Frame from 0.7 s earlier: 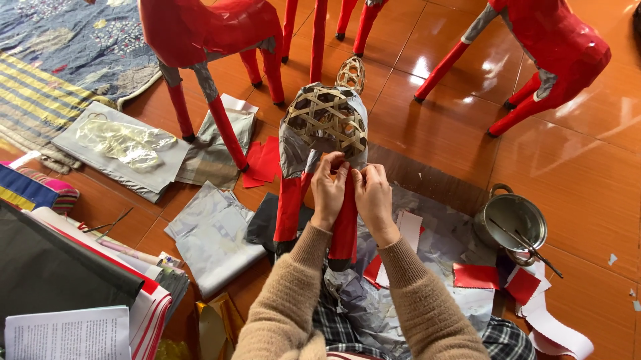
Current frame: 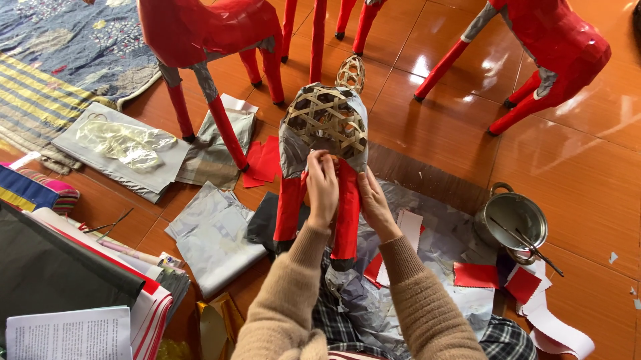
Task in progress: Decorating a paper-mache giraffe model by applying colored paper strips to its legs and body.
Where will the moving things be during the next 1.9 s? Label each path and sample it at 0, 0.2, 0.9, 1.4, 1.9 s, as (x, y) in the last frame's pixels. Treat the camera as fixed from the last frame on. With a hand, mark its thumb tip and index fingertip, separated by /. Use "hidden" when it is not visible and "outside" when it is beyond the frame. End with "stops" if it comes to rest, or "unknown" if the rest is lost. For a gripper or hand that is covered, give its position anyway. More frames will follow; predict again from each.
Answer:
woven bamboo animal model with red paper legs: (324, 148) (334, 146) (339, 138) stops
left hand: (330, 160)/(329, 155) (306, 189)/(295, 174) (316, 217)/(295, 188) (317, 215)/(293, 182) (326, 223)/(300, 193)
right hand: (354, 172)/(352, 154) (366, 171)/(365, 157) (349, 254)/(364, 205) (356, 253)/(371, 204) (369, 246)/(371, 208)

